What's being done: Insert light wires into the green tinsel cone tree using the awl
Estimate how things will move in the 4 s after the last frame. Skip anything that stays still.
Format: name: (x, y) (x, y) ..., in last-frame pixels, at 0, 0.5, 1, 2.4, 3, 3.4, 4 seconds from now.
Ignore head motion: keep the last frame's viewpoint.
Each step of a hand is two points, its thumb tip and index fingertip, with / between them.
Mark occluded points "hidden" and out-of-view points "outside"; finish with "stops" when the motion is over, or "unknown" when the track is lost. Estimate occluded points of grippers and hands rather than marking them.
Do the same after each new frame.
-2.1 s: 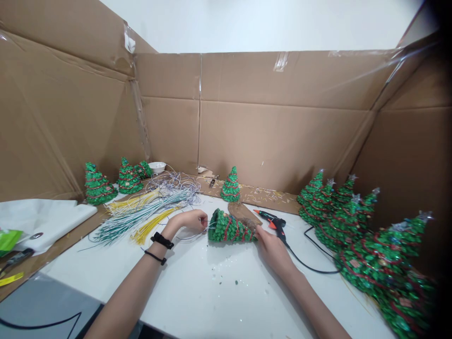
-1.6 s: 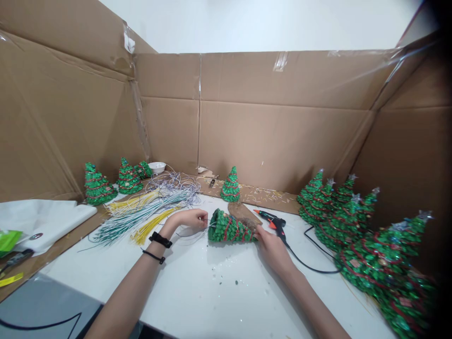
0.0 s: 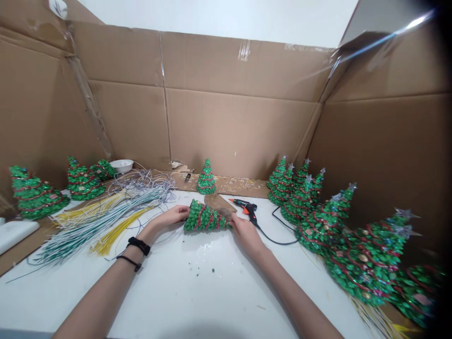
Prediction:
green tinsel cone tree with red garland: (206, 218) (207, 219) (207, 218) (208, 220) (208, 220) (193, 219) (190, 220)
black and orange hot glue gun: (247, 207) (247, 207) (247, 207) (246, 207) (254, 202) (239, 207) (229, 213)
right hand: (232, 222)/(230, 225) (232, 221)/(231, 227) (232, 221)/(233, 228) (242, 208)/(255, 210) (252, 208)/(256, 212) (244, 216)/(245, 207) (235, 221)/(234, 210)

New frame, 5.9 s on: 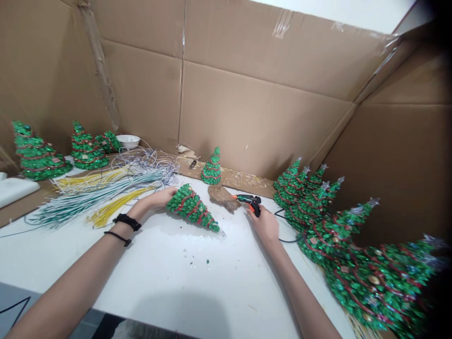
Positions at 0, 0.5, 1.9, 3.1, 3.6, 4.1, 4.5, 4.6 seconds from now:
right hand: (249, 208)/(255, 207) (215, 221)/(210, 219) (213, 222)/(212, 227) (215, 221)/(216, 226) stops

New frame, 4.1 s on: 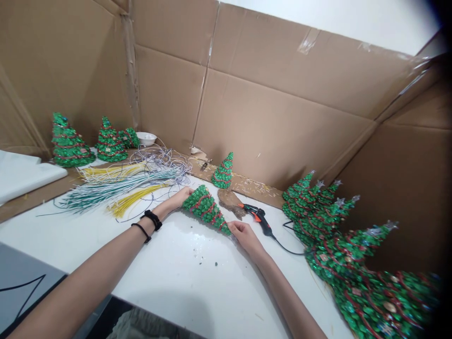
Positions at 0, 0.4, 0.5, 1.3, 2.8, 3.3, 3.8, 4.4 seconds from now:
wooden-handled awl: hidden hidden hidden (264, 227) (247, 233) (248, 236) (248, 221) (265, 208)
right hand: (227, 222)/(226, 231) (225, 223)/(225, 230) (224, 223)/(226, 231) (269, 213)/(271, 205) (238, 224)/(231, 235) (238, 223)/(235, 237) (246, 219)/(242, 217) (262, 215)/(260, 208)

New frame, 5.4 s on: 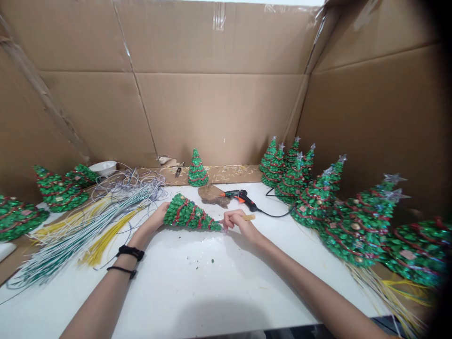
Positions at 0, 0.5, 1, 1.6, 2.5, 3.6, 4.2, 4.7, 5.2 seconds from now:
wooden-handled awl: (242, 218) (243, 217) (243, 195) (230, 201) (241, 223) (235, 238) (236, 231) (241, 228) (237, 231)
right hand: (230, 219)/(236, 227) (228, 213)/(233, 223) (238, 195)/(234, 202) (225, 203)/(225, 209) (228, 214)/(230, 228) (221, 225)/(227, 240) (222, 222)/(225, 236) (226, 220)/(230, 233) (224, 222)/(225, 236)

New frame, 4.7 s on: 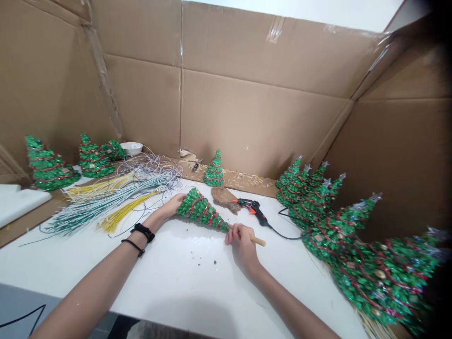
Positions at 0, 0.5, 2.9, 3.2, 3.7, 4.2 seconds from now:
wooden-handled awl: (251, 238) (246, 240) (247, 227) (245, 225) (250, 222) (259, 222)
right hand: (237, 226)/(238, 239) (234, 227)/(233, 241) (235, 219)/(236, 232) (236, 217)/(235, 232) (243, 210)/(237, 226) (252, 212)/(248, 219)

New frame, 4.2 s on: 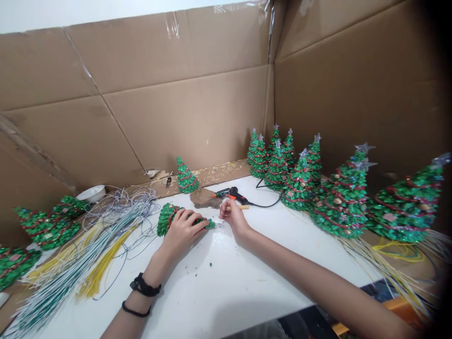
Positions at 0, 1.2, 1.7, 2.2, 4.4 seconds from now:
wooden-handled awl: (236, 208) (231, 212) (227, 211) (223, 207) (225, 208)
left hand: (205, 228)/(208, 223) (206, 221)/(205, 217) (206, 225)/(206, 229) (218, 240)/(212, 254) outside
right hand: (226, 202)/(225, 211) (223, 201)/(221, 218) (217, 202)/(222, 218) (213, 208)/(219, 219) (218, 207)/(220, 218)

